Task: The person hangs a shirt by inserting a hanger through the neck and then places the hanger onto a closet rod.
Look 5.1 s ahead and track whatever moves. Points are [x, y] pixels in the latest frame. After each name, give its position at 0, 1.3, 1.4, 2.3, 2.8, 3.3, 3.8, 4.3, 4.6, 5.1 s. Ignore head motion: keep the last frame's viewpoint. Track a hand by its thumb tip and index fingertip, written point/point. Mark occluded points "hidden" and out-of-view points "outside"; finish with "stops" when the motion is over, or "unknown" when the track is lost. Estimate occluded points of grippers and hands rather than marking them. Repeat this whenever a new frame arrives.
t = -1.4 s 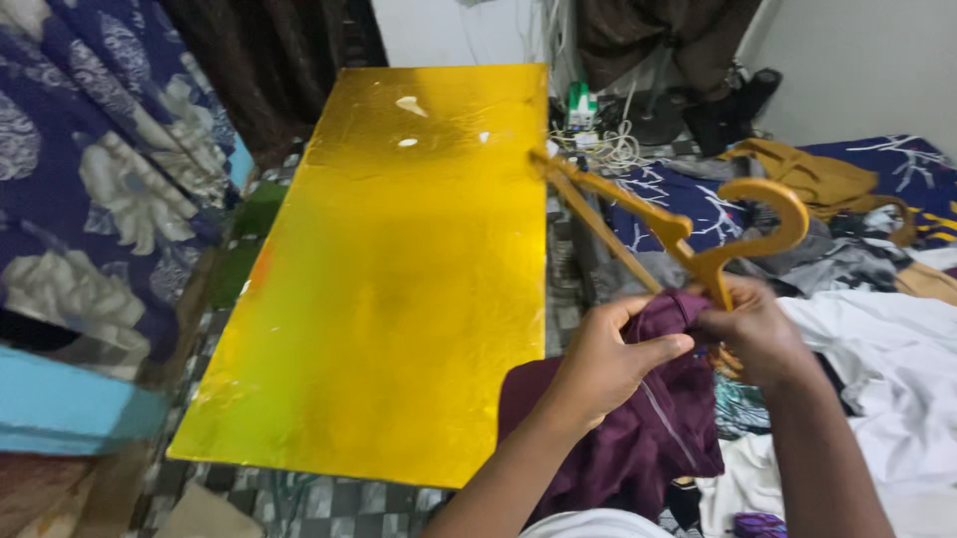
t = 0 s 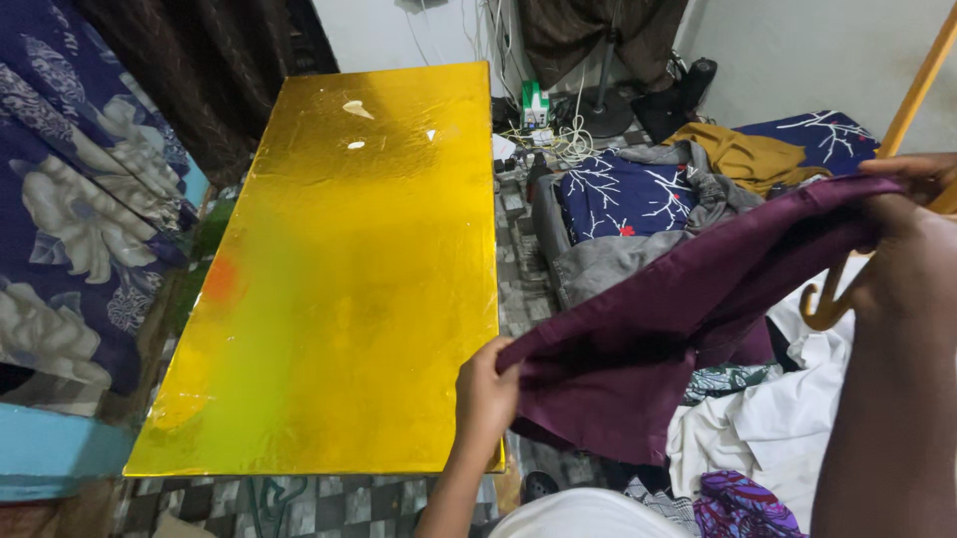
purple garment: [658, 329] [380, 362] [389, 362] [405, 369] [427, 366] [428, 361] [414, 363] [413, 356] [405, 365] [443, 336]
orange plastic hanger: [890, 164] [475, 207] [470, 217] [427, 323] [409, 339] [390, 336] [364, 330] [373, 321] [357, 337] [326, 346]
left hand: [517, 363]/[517, 352] [219, 332]/[206, 308] [235, 328]/[227, 310] [361, 282]/[369, 288] [382, 292]/[392, 289] [384, 296]/[408, 276] [398, 277]/[411, 283] [389, 271]/[404, 267] [345, 299]/[351, 304] [356, 284]/[359, 293]
right hand: [854, 192]/[875, 165] [481, 235]/[472, 240] [467, 235]/[466, 236] [454, 316]/[459, 300] [440, 321]/[440, 342] [423, 321]/[433, 317] [390, 317]/[402, 315] [405, 301]/[406, 309] [391, 313]/[393, 322] [359, 329]/[361, 334]

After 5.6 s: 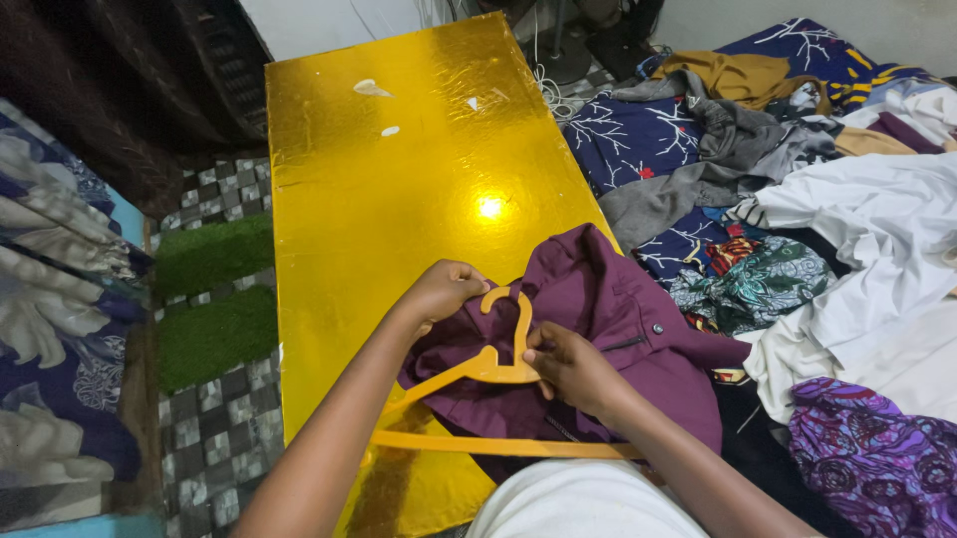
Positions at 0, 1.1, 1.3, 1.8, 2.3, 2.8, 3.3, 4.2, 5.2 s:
purple garment: [598, 332] [577, 363] [599, 356] [674, 313] [845, 294] [878, 303] [916, 358] [916, 365] [785, 281]
orange plastic hanger: [496, 383] [590, 274] [588, 277] [841, 207] outside outside outside outside [774, 340]
left hand: [486, 285]/[488, 292] [460, 371]/[437, 355] [484, 348]/[493, 375] [609, 283]/[617, 277] [789, 172]/[801, 187] [900, 148]/[888, 177] outside [789, 252]/[841, 243] [758, 160]/[765, 161]
right hand: [523, 356]/[527, 358] [590, 251]/[565, 282] [598, 241]/[595, 272] [792, 205]/[795, 253] outside outside outside outside [837, 294]/[841, 343]

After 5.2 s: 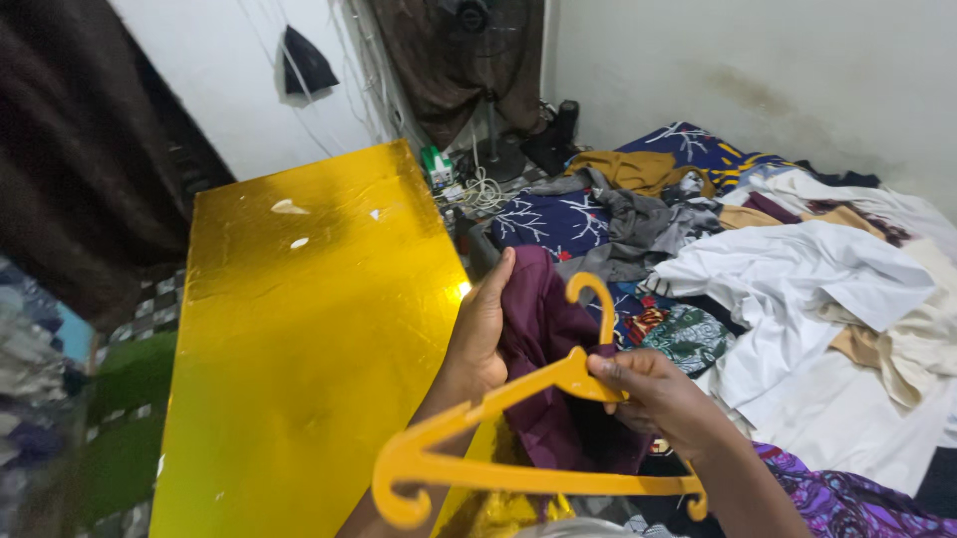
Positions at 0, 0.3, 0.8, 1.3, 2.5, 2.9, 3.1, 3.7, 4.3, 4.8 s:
purple garment: [553, 351] [534, 372] [535, 392] [549, 463] [604, 435] [625, 443] [628, 437] [611, 409] [661, 443] [636, 359]
orange plastic hanger: [561, 403] [548, 416] [560, 403] [563, 410] [611, 412] [629, 405] [639, 401] [671, 421] [774, 391] [750, 358]
left hand: [506, 257]/[524, 257] [487, 276]/[533, 292] [500, 282]/[539, 295] [516, 341]/[510, 344] [599, 363]/[605, 325] [623, 329]/[624, 303] [631, 345]/[635, 310] [561, 377]/[577, 361] [609, 390]/[594, 396] [673, 448]/[672, 434]
right hand: [601, 359]/[612, 401] [576, 371]/[603, 412] [585, 366]/[603, 417] [575, 387]/[600, 415] [605, 366]/[629, 362] [623, 363]/[663, 346] [646, 358]/[687, 323] [677, 346]/[682, 360] [779, 331]/[790, 346] [769, 315]/[774, 338]

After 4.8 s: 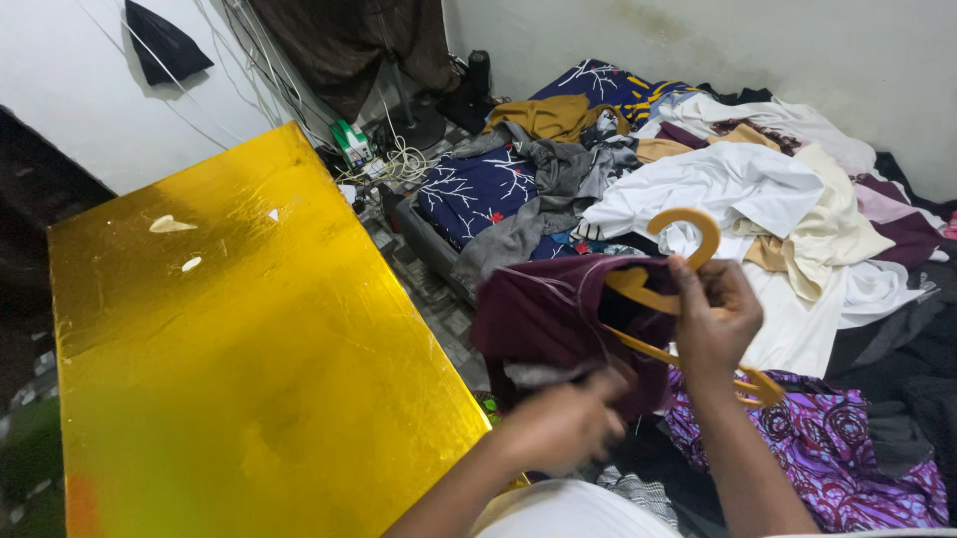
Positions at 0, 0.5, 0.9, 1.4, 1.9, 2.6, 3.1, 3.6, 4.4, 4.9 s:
purple garment: [561, 329] [585, 344] [565, 365] [549, 347] [577, 335] [595, 341] [589, 343] [624, 327] [389, 417] [342, 454]
orange plastic hanger: [665, 306] [661, 304] [622, 286] [617, 251] [590, 271] [601, 264] [599, 277] [623, 254] [211, 398] outside
left hand: [607, 410]/[606, 394] [571, 332]/[578, 282] [543, 307]/[551, 283] [548, 291]/[542, 274] [528, 298]/[517, 292] [512, 309]/[513, 269] [539, 304]/[531, 294] [567, 289]/[540, 262] [331, 474]/[326, 471] outside
right hand: [677, 260]/[685, 282] [676, 273]/[683, 278] [704, 258]/[714, 248] [598, 334]/[621, 311] [725, 268]/[735, 276] [694, 299]/[708, 273] [741, 253]/[762, 227] [760, 235]/[742, 204] [280, 277]/[216, 258] [348, 392]/[343, 380]

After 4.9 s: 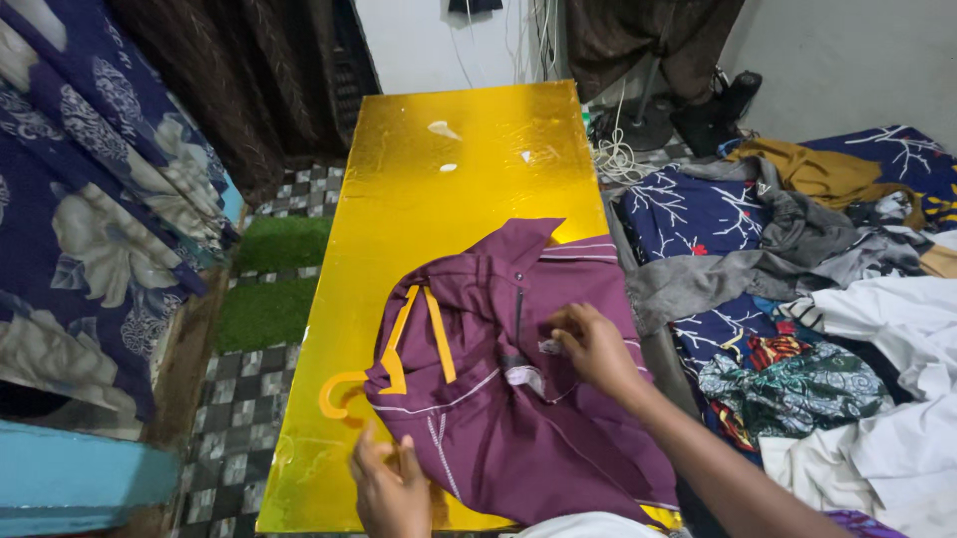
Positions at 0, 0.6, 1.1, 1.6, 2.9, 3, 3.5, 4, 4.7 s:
purple garment: [523, 381] [513, 377] [499, 370] [526, 373] [524, 359] [525, 360] [517, 353] [506, 351] [499, 353]
left hand: [409, 441]/[370, 428] [434, 355]/[420, 357] [426, 356]/[421, 335] [519, 342]/[525, 341] [438, 312]/[440, 300] [436, 317]/[441, 302] [457, 322]/[453, 318] [453, 330]/[459, 315] [465, 323]/[468, 320]
right hand: [553, 334]/[551, 322] [548, 345]/[553, 345] [542, 336]/[542, 336] [547, 339]/[546, 336] [560, 357]/[554, 333] [558, 356]/[553, 334] [531, 360]/[533, 330] [479, 309]/[488, 310] [483, 312]/[488, 312]

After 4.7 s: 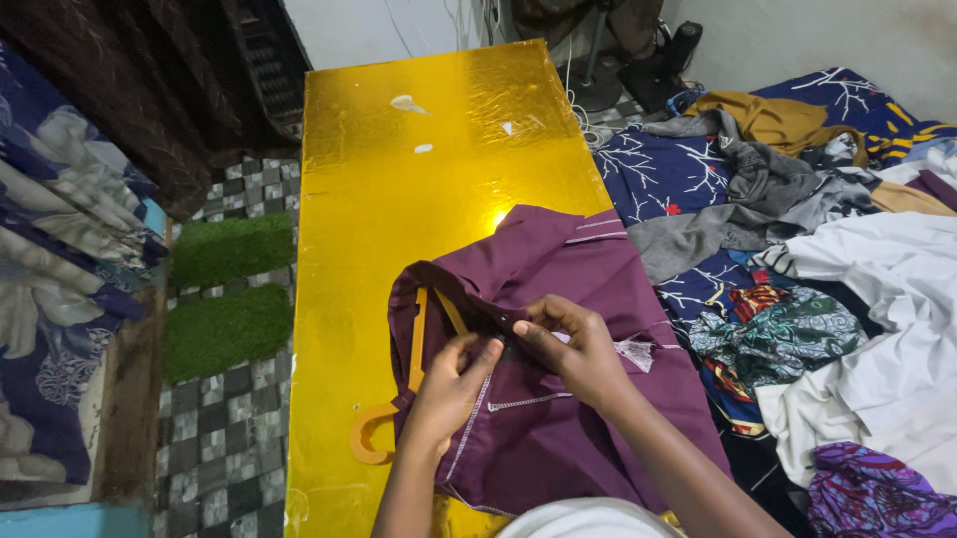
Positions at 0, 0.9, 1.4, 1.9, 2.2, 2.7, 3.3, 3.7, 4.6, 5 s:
left hand: [497, 343]/[495, 337] [497, 364]/[505, 355] [491, 359]/[482, 364] [490, 355]/[498, 353] [490, 354]/[495, 349] [509, 351]/[499, 354] [489, 355]/[486, 350] [486, 357]/[488, 355] [494, 370]/[501, 362] [492, 367]/[507, 362]
right hand: [520, 329]/[524, 327] [531, 357]/[517, 335] [523, 343]/[525, 309] [516, 352]/[515, 358] [512, 363]/[510, 365] [514, 361]/[511, 365] [493, 368]/[472, 336] [497, 363]/[491, 344] [512, 373]/[509, 358] [523, 389]/[511, 362]

